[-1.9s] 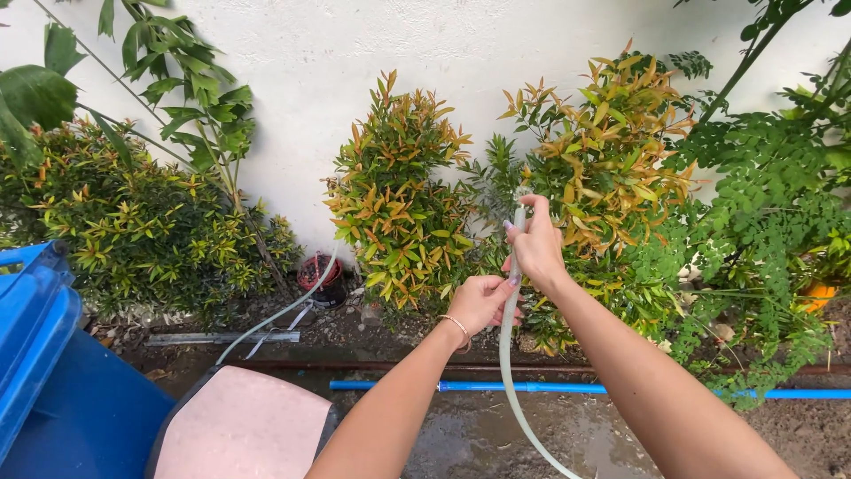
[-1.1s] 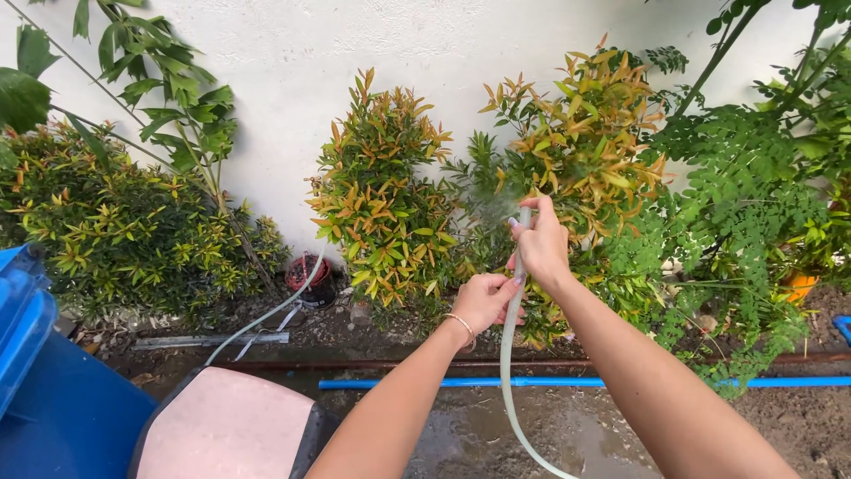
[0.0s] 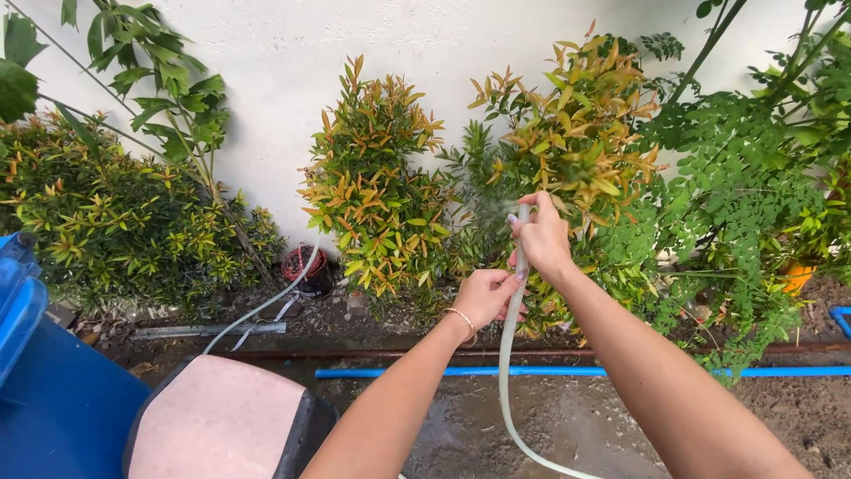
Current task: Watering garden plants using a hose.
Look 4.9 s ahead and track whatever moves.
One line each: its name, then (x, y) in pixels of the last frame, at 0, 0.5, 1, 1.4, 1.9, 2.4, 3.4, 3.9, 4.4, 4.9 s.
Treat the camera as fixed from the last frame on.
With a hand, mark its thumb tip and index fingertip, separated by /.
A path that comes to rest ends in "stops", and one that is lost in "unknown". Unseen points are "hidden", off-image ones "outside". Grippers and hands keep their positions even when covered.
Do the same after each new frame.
pale green garden hose: (513, 303) (511, 308) (514, 308) (542, 312) (563, 325) (557, 368) (494, 383) (472, 394) (499, 413) (496, 415)
left hand: (520, 276)/(522, 292) (516, 278)/(518, 294) (519, 281)/(521, 296) (547, 284)/(547, 300) (572, 296)/(569, 311) (567, 343)/(563, 361) (505, 358)/(507, 380) (486, 363)/(486, 397) (514, 386)/(512, 418) (508, 388)/(510, 418)
right hand: (514, 224)/(522, 203) (513, 227)/(519, 205) (514, 230)/(520, 207) (543, 229)/(551, 210) (569, 243)/(575, 219) (562, 294)/(564, 271) (505, 304)/(510, 285) (495, 315)/(505, 298) (520, 332)/(528, 317) (511, 335)/(517, 318)

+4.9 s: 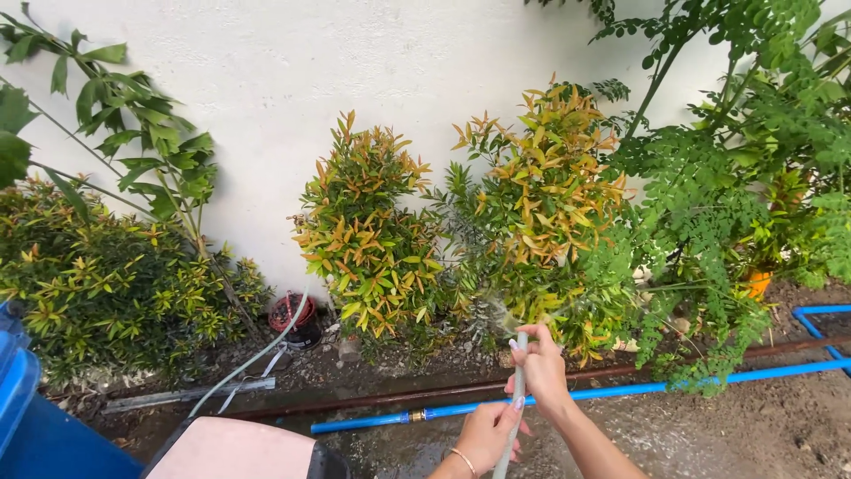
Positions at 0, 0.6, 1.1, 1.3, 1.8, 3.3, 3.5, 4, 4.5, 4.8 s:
pale green garden hose: (512, 428) (481, 424) (466, 433) (466, 438) (461, 436) (452, 427) (451, 430) (440, 435) (426, 443) (428, 446)
left hand: (519, 401)/(525, 431) (481, 403)/(490, 428) (467, 418)/(478, 442) (467, 425)/(480, 451) (463, 421)/(474, 441) (452, 409)/(462, 422) (451, 416)/(462, 428) (442, 416)/(452, 432) (432, 425)/(442, 440) (436, 429)/(446, 447)
right hand: (515, 348)/(519, 332) (463, 350)/(462, 332) (447, 365)/(444, 346) (445, 374)/(442, 354) (439, 366)/(438, 345) (428, 352)/(427, 330) (421, 358)/(419, 340) (408, 362)/(406, 345) (398, 370)/(397, 350) (393, 374)/(391, 357)

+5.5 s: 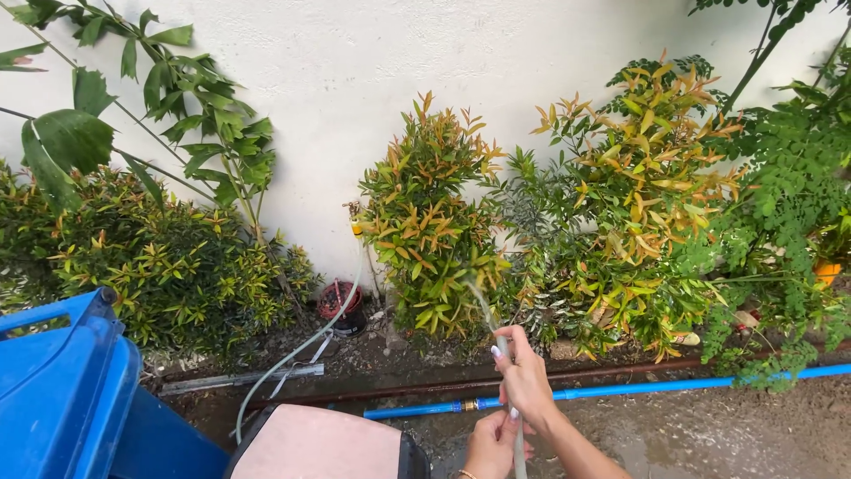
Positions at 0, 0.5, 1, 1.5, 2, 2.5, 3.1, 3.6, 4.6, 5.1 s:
pale green garden hose: (517, 431) (520, 426) (520, 416) (516, 392) (494, 358) (491, 353) (439, 349) (368, 353) (385, 371) (406, 376)
left hand: (516, 413)/(525, 427) (521, 408)/(529, 423) (521, 392)/(529, 412) (516, 369)/(523, 390) (498, 334)/(503, 363) (494, 329)/(502, 358) (432, 315)/(445, 351) (353, 321)/(367, 357) (376, 336)/(391, 369) (401, 341)/(413, 374)
right hand: (497, 354)/(496, 338) (506, 350)/(507, 333) (508, 338)/(508, 322) (501, 319)/(498, 300) (488, 290)/(483, 270) (480, 272)/(481, 263) (414, 252)/(410, 246) (348, 263)/(344, 256) (350, 277)/(345, 268) (390, 283)/(388, 270)

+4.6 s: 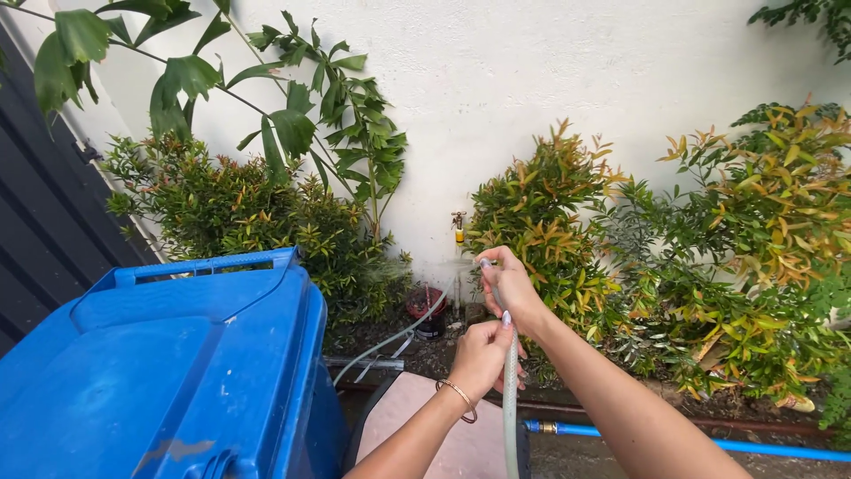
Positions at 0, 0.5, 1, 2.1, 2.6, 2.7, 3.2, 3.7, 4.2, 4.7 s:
pale green garden hose: (511, 353) (527, 362) (574, 388) (601, 446) (571, 436) (559, 427) (491, 393) (484, 385) (524, 407) (552, 439)
left hand: (510, 319)/(518, 351) (530, 329)/(535, 361) (579, 367)/(585, 387) (599, 475)/outside (568, 461)/outside (556, 456)/outside (485, 425)/(480, 450) (489, 411)/(479, 437) (535, 431)/(525, 460) (564, 470)/outside
right hand: (486, 269)/(481, 261) (519, 280)/(516, 270) (583, 295)/(585, 291) (634, 317)/(636, 310) (606, 290)/(607, 285) (592, 286)/(593, 281) (503, 250)/(498, 247) (473, 230)/(463, 230) (493, 249)/(482, 246) (510, 289)/(500, 287)

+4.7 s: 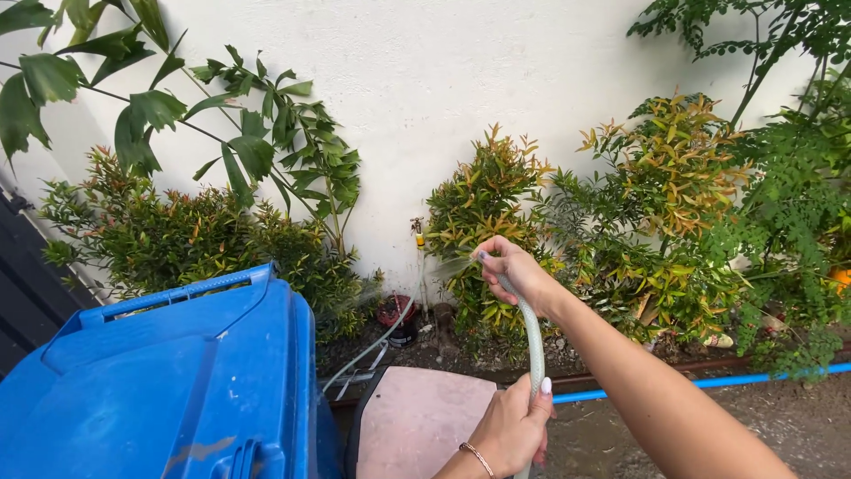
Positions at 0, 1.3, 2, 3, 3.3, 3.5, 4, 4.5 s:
pale green garden hose: (537, 366) (588, 370) (644, 397) (627, 346) (613, 337) (601, 330) (583, 316) (573, 304)
left hand: (550, 383)/(545, 413) (589, 394)/(588, 408) (650, 416)/(647, 429) (627, 356)/(628, 373) (615, 348)/(616, 365) (603, 341)/(604, 357) (589, 326)/(590, 338) (580, 312)/(580, 324)
right hand: (484, 257)/(476, 257) (573, 253)/(571, 255) (637, 276)/(636, 275) (610, 253)/(611, 255) (600, 251)/(603, 253) (578, 246)/(577, 247) (542, 240)/(536, 235) (521, 228)/(516, 228)

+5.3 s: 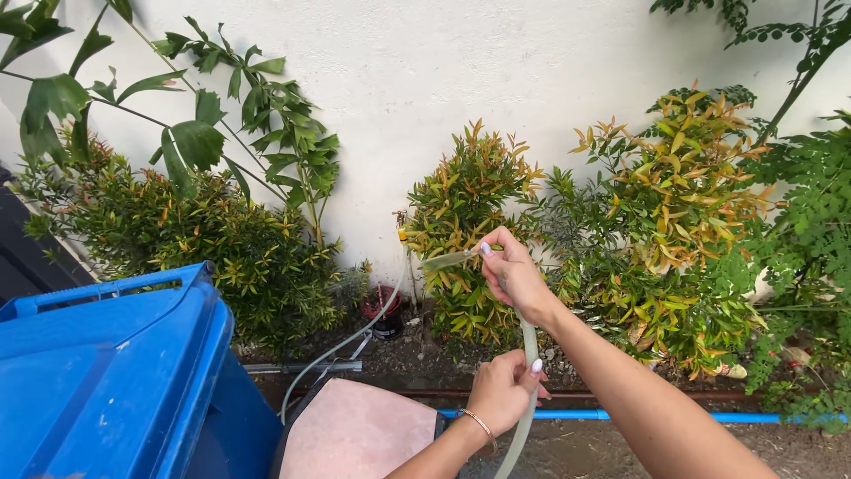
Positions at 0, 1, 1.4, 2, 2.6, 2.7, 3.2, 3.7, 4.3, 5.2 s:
pale green garden hose: (532, 357) (559, 363) (565, 371) (565, 376) (565, 393) (563, 395) (557, 392) (552, 377) (551, 369) (552, 357)
left hand: (538, 366)/(538, 377) (559, 375)/(563, 389) (562, 383)/(567, 397) (562, 392)/(568, 405) (562, 414)/(566, 428) (559, 415)/(563, 429) (554, 414)/(558, 424) (548, 395)/(554, 403) (547, 385)/(552, 395) (559, 347)/(561, 356)
right hand: (485, 247)/(481, 252) (541, 252)/(545, 251) (560, 261)/(564, 262) (567, 259)/(553, 275) (556, 286)/(555, 299) (556, 293)/(555, 303) (548, 284)/(548, 297) (564, 273)/(558, 284) (557, 263)/(557, 282) (572, 276)/(564, 287)

